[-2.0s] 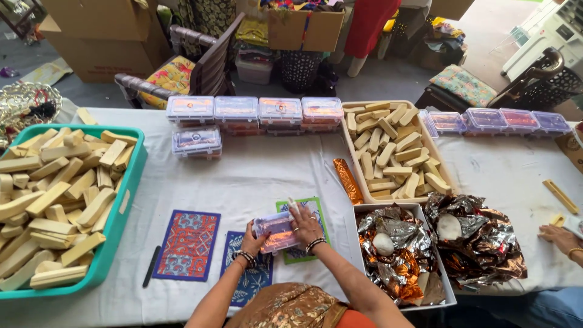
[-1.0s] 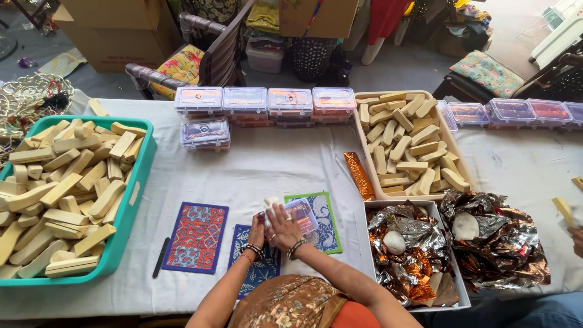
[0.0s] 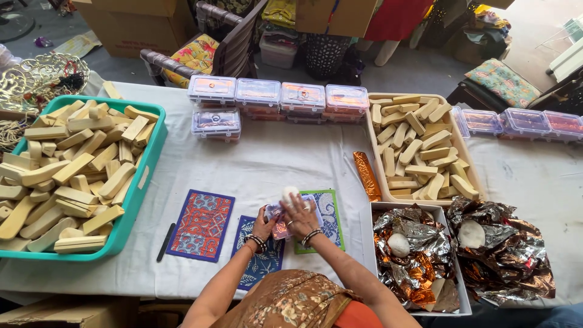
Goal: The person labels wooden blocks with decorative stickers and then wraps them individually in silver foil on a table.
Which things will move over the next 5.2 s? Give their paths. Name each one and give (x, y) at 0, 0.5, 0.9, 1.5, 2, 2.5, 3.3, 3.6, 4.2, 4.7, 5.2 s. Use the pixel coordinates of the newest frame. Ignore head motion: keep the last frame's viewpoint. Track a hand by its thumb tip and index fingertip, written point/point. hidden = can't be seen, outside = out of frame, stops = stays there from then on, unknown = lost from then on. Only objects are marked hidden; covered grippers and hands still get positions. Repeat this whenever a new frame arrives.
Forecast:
white wiping cloth: (291, 196) (322, 199) (281, 205) (288, 193) (311, 194) (277, 198) (293, 205) (298, 195) (276, 202) (315, 199) (320, 201)
left hand: (278, 215)/(271, 205) (279, 215)/(272, 205) (278, 215)/(272, 204) (278, 213)/(272, 203) (279, 213)/(273, 205) (265, 206)/(270, 205) (279, 215)/(272, 205) (277, 212)/(272, 205) (265, 204)/(271, 204) (283, 218)/(273, 204) (282, 213)/(265, 203)
right hand: (285, 215)/(281, 199) (315, 212)/(318, 197) (281, 229)/(279, 210) (280, 216)/(281, 196) (304, 216)/(306, 198) (273, 220)/(270, 203) (285, 232)/(285, 211) (291, 215)/(290, 198) (272, 226)/(270, 206) (311, 213)/(313, 197) (320, 207)/(322, 197)

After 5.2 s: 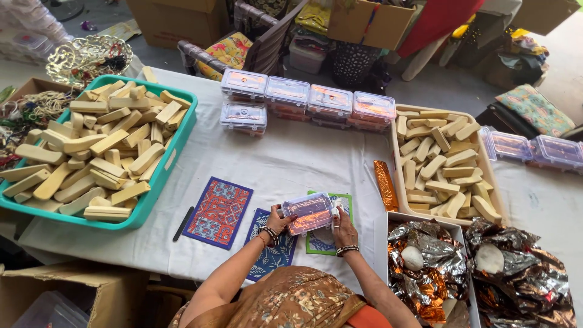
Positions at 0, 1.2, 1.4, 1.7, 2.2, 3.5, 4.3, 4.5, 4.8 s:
clear plastic box with orange and purple contents: (308, 213) (296, 207) (296, 207) (296, 207) (296, 207) (298, 194) (246, 109) stops
left hand: (297, 216)/(282, 204) (276, 130)/(262, 113) (272, 129)/(258, 109) (263, 135)/(259, 117) (286, 155)/(277, 135) (288, 194)/(276, 197) (240, 121)/(218, 124) (242, 121)/(220, 120) (271, 158)/(263, 153)
right hand: (336, 215)/(339, 205) (322, 220)/(326, 202) stops

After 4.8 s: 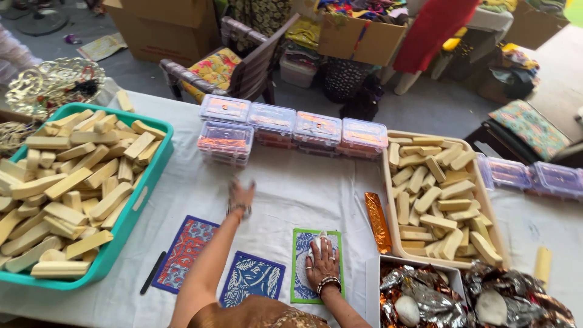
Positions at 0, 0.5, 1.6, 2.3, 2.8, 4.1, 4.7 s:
white wiping cloth: (322, 244) (320, 245) (398, 213) (406, 231) (403, 215) (405, 215) (419, 216)
left hand: (253, 189)/(244, 183) (268, 272)/(266, 248) (259, 268)/(256, 247) stops
right hand: (308, 259)/(313, 241) (307, 258)/(313, 242) (394, 218)/(394, 212) (405, 228)/(409, 226) (397, 216)/(411, 211) (398, 216)/(408, 215) (413, 212)/(421, 214)

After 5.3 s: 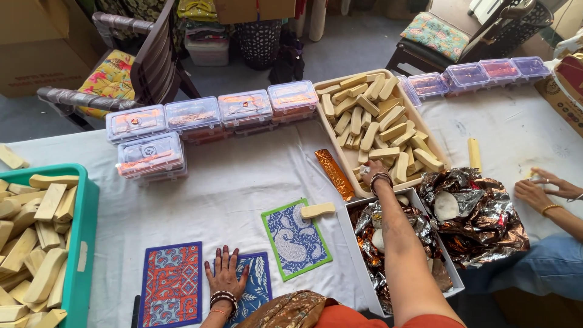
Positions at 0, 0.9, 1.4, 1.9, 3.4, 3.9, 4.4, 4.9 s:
white wiping cloth: (364, 170) (366, 158) (304, 213) (306, 236) (319, 249) (295, 260) (303, 241) (304, 257)
pale wooden block: (318, 210) (318, 210) (304, 225) (301, 236) (286, 257) (295, 254) (292, 231) (288, 249)
pale wooden block: hidden (362, 179) (324, 241) (312, 278) (282, 323) stops
left hand: (247, 266)/(236, 248) (247, 267)/(237, 250) (248, 269)/(238, 251) (248, 270)/(237, 252) (281, 272)/(274, 261) (297, 255)/(303, 260) (297, 258)/(286, 239) (299, 287)/(295, 270)
right hand: (364, 172)/(366, 163) (360, 156)/(368, 150) (301, 223)/(301, 209) (303, 249)/(301, 228) (318, 253)/(316, 244) (302, 259)/(300, 253) (298, 242)/(297, 228) (295, 266)/(296, 261)

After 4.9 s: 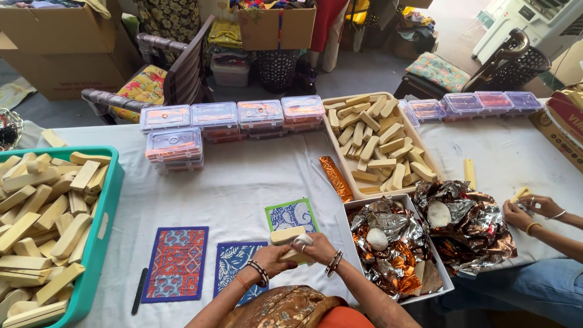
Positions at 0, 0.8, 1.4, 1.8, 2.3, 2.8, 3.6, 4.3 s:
white wiping cloth: (302, 241) (310, 217) (306, 235) (310, 219) (308, 216) (298, 234) (293, 228) (289, 220)
pale wooden block: (288, 235) (301, 236) (294, 241) (295, 246) (301, 237) (286, 225) (292, 239) (278, 219)
left hand: (296, 265)/(293, 251) (297, 242)/(301, 242) (294, 245)/(284, 224) (294, 245)/(295, 253) (295, 235)/(300, 241) (284, 230)/(275, 215) (297, 240)/(298, 244) (285, 239)/(274, 231)
right hand: (293, 248)/(294, 245) (321, 210)/(310, 212) (297, 239)/(300, 237) (302, 222)/(308, 218) (318, 210)/(312, 211) (290, 236)/(288, 229) (289, 238)/(288, 230) (284, 228)/(283, 219)

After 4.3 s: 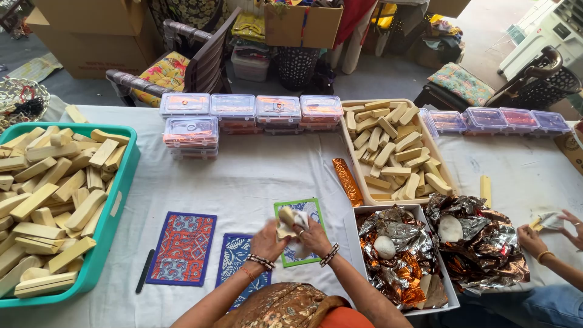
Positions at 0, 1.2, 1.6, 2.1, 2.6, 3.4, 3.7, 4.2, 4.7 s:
white wiping cloth: (299, 220) (291, 238) (291, 229) (300, 217) (299, 229) (288, 229) (314, 212) (444, 225) (347, 203)
pale wooden block: (288, 218) (252, 225) stops
pale wooden block: (285, 231) (285, 240) (298, 223) (299, 236) (283, 224) (296, 233) (293, 229) (246, 215) (248, 223)
left hand: (292, 238)/(283, 229) (286, 248)/(282, 226) (288, 226)/(294, 231) (293, 233)/(299, 239) (280, 225)/(275, 221) (296, 239)/(299, 238) (288, 233)/(294, 241) (248, 230)/(241, 226) (257, 239)/(253, 219)
right hand: (292, 227)/(293, 218) (292, 244)/(289, 231) (281, 238)/(285, 221) (312, 212)/(304, 214) (293, 235)/(292, 231) (290, 238)/(288, 231) (325, 206)/(319, 207) (417, 229)/(442, 227) (319, 210)/(324, 199)

